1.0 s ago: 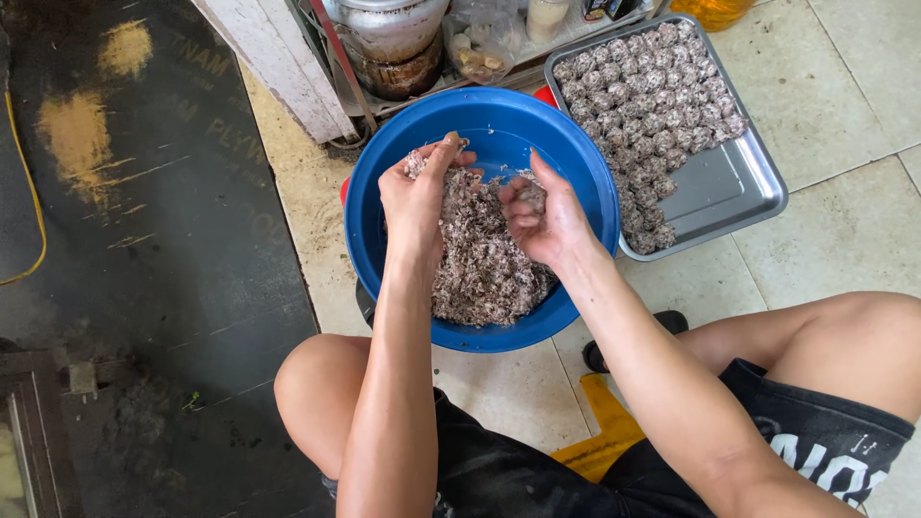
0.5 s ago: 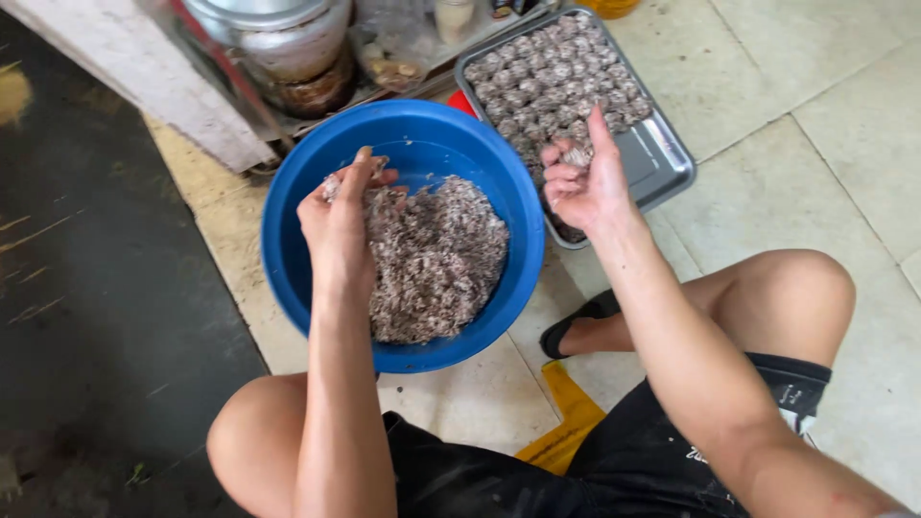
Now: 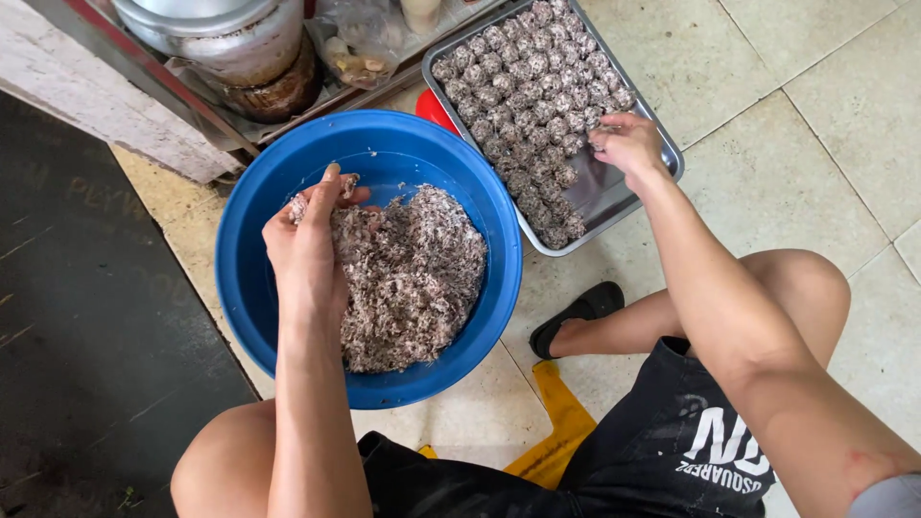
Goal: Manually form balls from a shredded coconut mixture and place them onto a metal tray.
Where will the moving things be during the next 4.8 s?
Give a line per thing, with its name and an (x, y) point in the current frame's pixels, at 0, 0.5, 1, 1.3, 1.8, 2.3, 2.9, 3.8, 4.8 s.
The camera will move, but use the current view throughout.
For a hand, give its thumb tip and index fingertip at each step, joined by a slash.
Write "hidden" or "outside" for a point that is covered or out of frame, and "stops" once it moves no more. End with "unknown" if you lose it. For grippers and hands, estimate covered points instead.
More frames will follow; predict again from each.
shredded coconut ball: hidden hidden hidden hidden hidden (417, 213) (381, 235) (414, 230) (613, 134)
clump of coconut mixture: (307, 204) (307, 208) (362, 215) (355, 223) (351, 212) (320, 225) (319, 223) (320, 224) (345, 212)
left hand: (331, 172)/(345, 184) (349, 176)/(352, 188) (295, 182)/(376, 185) (316, 182)/(367, 183) (297, 178)/(358, 212) (254, 181)/(329, 186) (258, 178)/(332, 186) (258, 179)/(330, 186) (291, 167)/(357, 177)
right hand: (593, 135)/(597, 120) (572, 112)/(569, 104) (331, 181)/(366, 205) (310, 185)/(359, 217) (301, 183)/(355, 213) (429, 151)/(427, 183) (402, 167)/(371, 191) (425, 172)/(409, 204) (617, 121)/(616, 117)

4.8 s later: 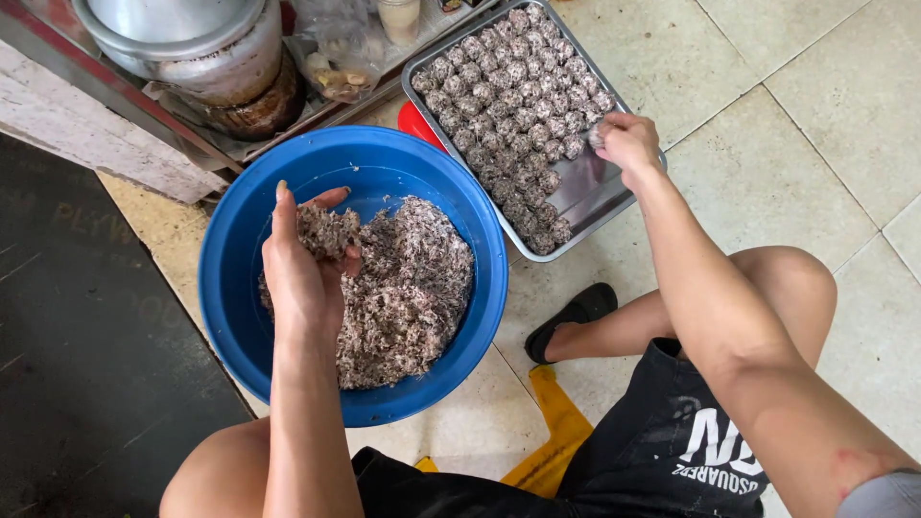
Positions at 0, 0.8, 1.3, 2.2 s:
clump of coconut mixture: (328, 230) (377, 194) (377, 199) (306, 205)
left hand: (272, 189)/(340, 195) (256, 202)/(362, 190) (345, 217)/(371, 207) (281, 203)/(285, 196)
right hand: (601, 124)/(600, 120) (344, 199)/(355, 192) (319, 188)/(351, 204) (402, 169)/(390, 191)

